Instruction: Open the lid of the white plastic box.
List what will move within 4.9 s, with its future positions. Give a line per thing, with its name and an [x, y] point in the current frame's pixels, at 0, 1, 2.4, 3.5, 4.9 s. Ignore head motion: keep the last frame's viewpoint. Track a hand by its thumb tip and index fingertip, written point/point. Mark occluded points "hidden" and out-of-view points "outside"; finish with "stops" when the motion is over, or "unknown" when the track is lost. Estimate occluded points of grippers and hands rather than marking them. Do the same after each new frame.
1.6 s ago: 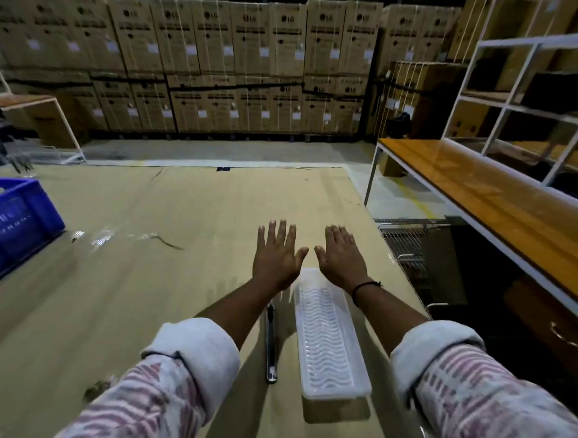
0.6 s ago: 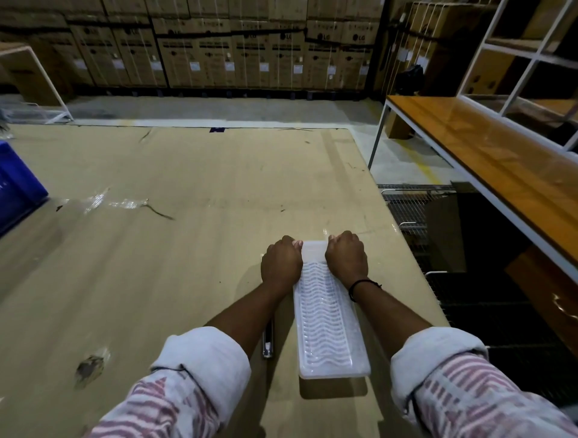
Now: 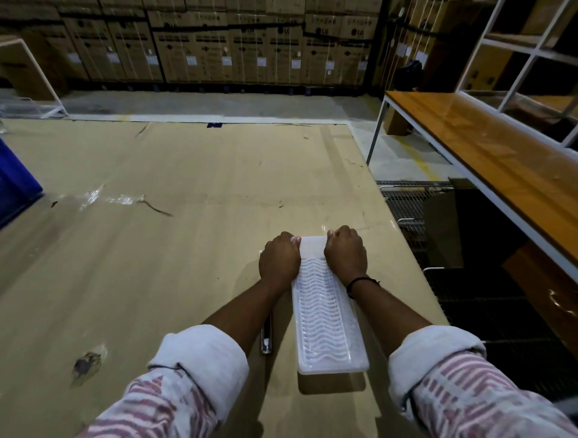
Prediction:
white translucent plastic box with hinged lid: [326, 303] [325, 304] [320, 289] stops
left hand: [295, 235]/[293, 244] [290, 233]/[289, 245] [302, 269]/[294, 262] [304, 269]/[293, 261] [294, 271]/[297, 273]
right hand: [333, 232]/[338, 237] [332, 231]/[339, 237] [300, 351]/[311, 345] [353, 362]/[334, 328] [369, 256]/[363, 259]

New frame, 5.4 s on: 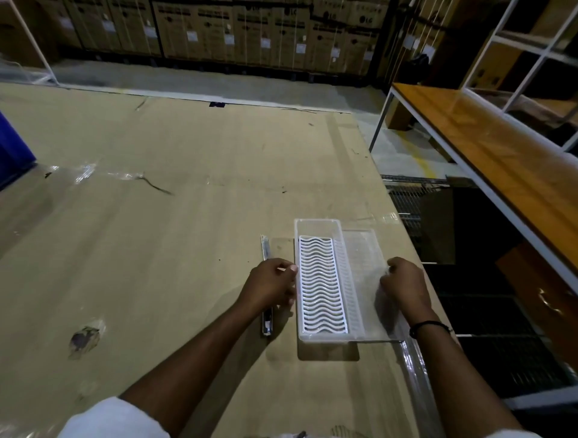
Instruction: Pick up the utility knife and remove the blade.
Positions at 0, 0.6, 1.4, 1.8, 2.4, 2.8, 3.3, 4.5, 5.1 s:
black and silver utility knife: [267, 309] [268, 288] [266, 287] [265, 287] [264, 268] [270, 263] [276, 260] [300, 236] [302, 232]
silver knife blade: [266, 247] [266, 247] [268, 244] [269, 243] [266, 217] [269, 204] [275, 205] [304, 180] [306, 171]
left hand: [293, 266]/[295, 270] [277, 286]/[256, 287] [272, 284]/[260, 297] [271, 277]/[264, 294] [268, 256]/[265, 267] [274, 247]/[272, 256] [279, 243]/[276, 251] [309, 277]/[295, 212] [309, 274]/[298, 210]
right hand: [390, 282]/[388, 272] [337, 250]/[338, 241] [295, 261]/[293, 255] [286, 246]/[284, 236] [272, 225]/[274, 240] [273, 220]/[272, 227] [281, 230]/[275, 221] [306, 207]/[304, 196] [312, 193]/[308, 191]

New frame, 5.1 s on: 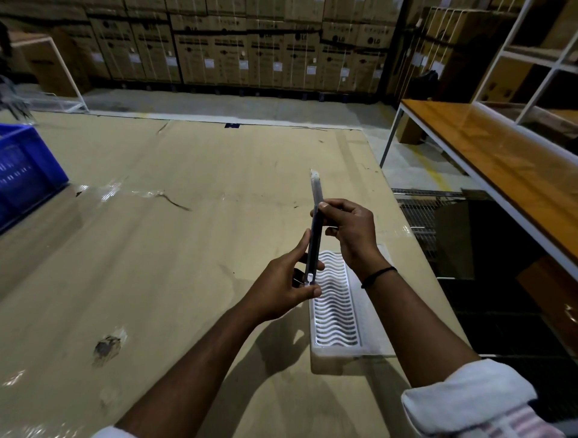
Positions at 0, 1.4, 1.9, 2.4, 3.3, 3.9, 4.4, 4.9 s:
black and silver utility knife: [313, 245] [302, 250] [301, 254] [301, 255] [301, 262] [309, 253] [313, 252] [305, 264]
silver knife blade: [316, 187] [312, 185] [312, 196] [312, 197] [309, 209] [303, 206] [315, 212] [328, 223]
left hand: [320, 286]/[309, 224] [307, 219]/[316, 246] [307, 221]/[317, 248] [308, 221]/[316, 252] [301, 234]/[312, 253] [310, 229]/[325, 227] [311, 229]/[326, 221] [314, 237]/[329, 233]
right hand: [322, 207]/[319, 206] [314, 200]/[310, 208] [308, 215]/[306, 216] [314, 210]/[308, 223] [306, 228]/[309, 219] [313, 230]/[306, 235] [318, 237]/[313, 235] [321, 238]/[329, 221]

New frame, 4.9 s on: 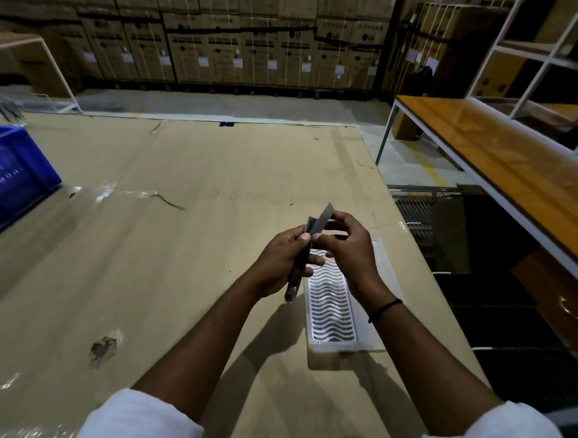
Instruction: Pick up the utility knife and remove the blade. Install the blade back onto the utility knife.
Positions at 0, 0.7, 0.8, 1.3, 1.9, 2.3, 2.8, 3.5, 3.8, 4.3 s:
black and silver utility knife: [300, 260] [301, 271] [302, 272] [303, 280] [299, 280] [305, 260] stops
silver knife blade: [322, 219] [334, 217] [336, 216] [334, 221] [341, 222] [342, 220] [337, 221] [337, 225] stops
left hand: [309, 233]/[324, 229] [313, 260]/[329, 246] [312, 268]/[329, 247] [304, 293]/[329, 251] [310, 251]/[318, 262] [312, 238]/[314, 263] [315, 240]/[315, 264] [315, 240]/[314, 266] stops
right hand: [316, 235]/[323, 218] [335, 217]/[337, 214] [336, 217]/[338, 213] [333, 221]/[335, 219] [344, 220]/[340, 218] [344, 219]/[340, 218] [338, 219]/[339, 217] [338, 224]/[340, 221] [337, 222]/[340, 219] [334, 226]/[339, 224]

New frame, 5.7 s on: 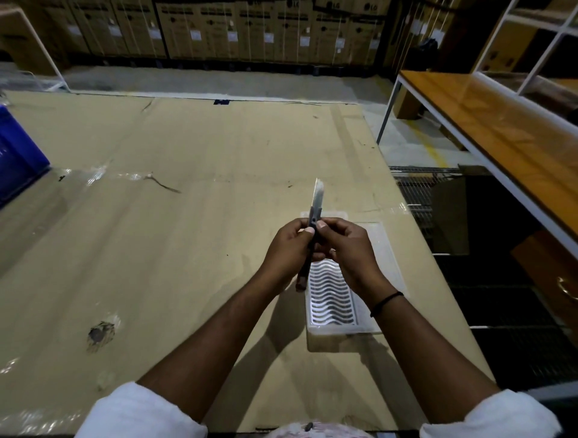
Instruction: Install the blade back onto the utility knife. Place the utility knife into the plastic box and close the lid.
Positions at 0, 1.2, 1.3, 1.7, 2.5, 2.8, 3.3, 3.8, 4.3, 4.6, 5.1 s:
black and silver utility knife: [307, 253] [322, 240] [322, 239] [323, 231] [326, 239] [324, 263] [321, 264] [323, 263] [323, 262] [325, 274] [325, 274]
silver knife blade: [317, 200] [324, 203] [322, 204] [323, 208] [325, 226] [321, 249] [319, 252] [323, 249] [323, 250] [324, 261] [324, 261]
left hand: [308, 229]/[322, 226] [326, 280]/[319, 210] [324, 276]/[319, 208] [331, 276]/[319, 206] [331, 281]/[322, 223] [322, 285]/[310, 240] [321, 311]/[309, 240] [322, 313]/[309, 240] [322, 313]/[310, 240] [324, 267]/[310, 236] [306, 263]/[301, 254]
right hand: [320, 225]/[315, 221] [327, 228]/[318, 228] [327, 229]/[317, 227] [328, 232]/[321, 219] [329, 251]/[322, 222] [326, 276]/[317, 256] [321, 274]/[318, 265] [322, 274]/[319, 264] [325, 273]/[321, 264] [359, 248]/[359, 238] [363, 278]/[398, 265]

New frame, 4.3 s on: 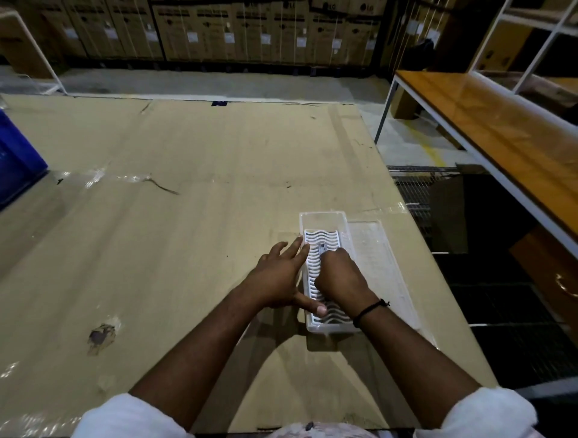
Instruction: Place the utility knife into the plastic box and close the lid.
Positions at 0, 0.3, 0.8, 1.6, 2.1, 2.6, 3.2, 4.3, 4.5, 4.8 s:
white translucent plastic box with hinged lid: [330, 271] [330, 271] [332, 271] [331, 271] [332, 267] [330, 268] [328, 263] [326, 254] stops
black and silver utility knife: [322, 262] [325, 273] [325, 273] [325, 273] [325, 273] [325, 273] [322, 266] [322, 255] stops
left hand: [323, 312]/[309, 240] [324, 267]/[309, 236] [306, 263]/[301, 254] [306, 262]/[303, 253] [303, 259]/[300, 241] [304, 261]/[308, 257] [305, 262]/[305, 252] [314, 301]/[301, 263] [315, 302]/[302, 263] [318, 300]/[299, 252]
right hand: [324, 273]/[320, 263] [358, 247]/[358, 237] [363, 277]/[397, 264] [322, 245]/[339, 237] [310, 252]/[340, 235] [315, 267]/[340, 237] [316, 264]/[343, 238] [334, 267]/[352, 262] [336, 268]/[353, 262] [336, 271]/[353, 263]

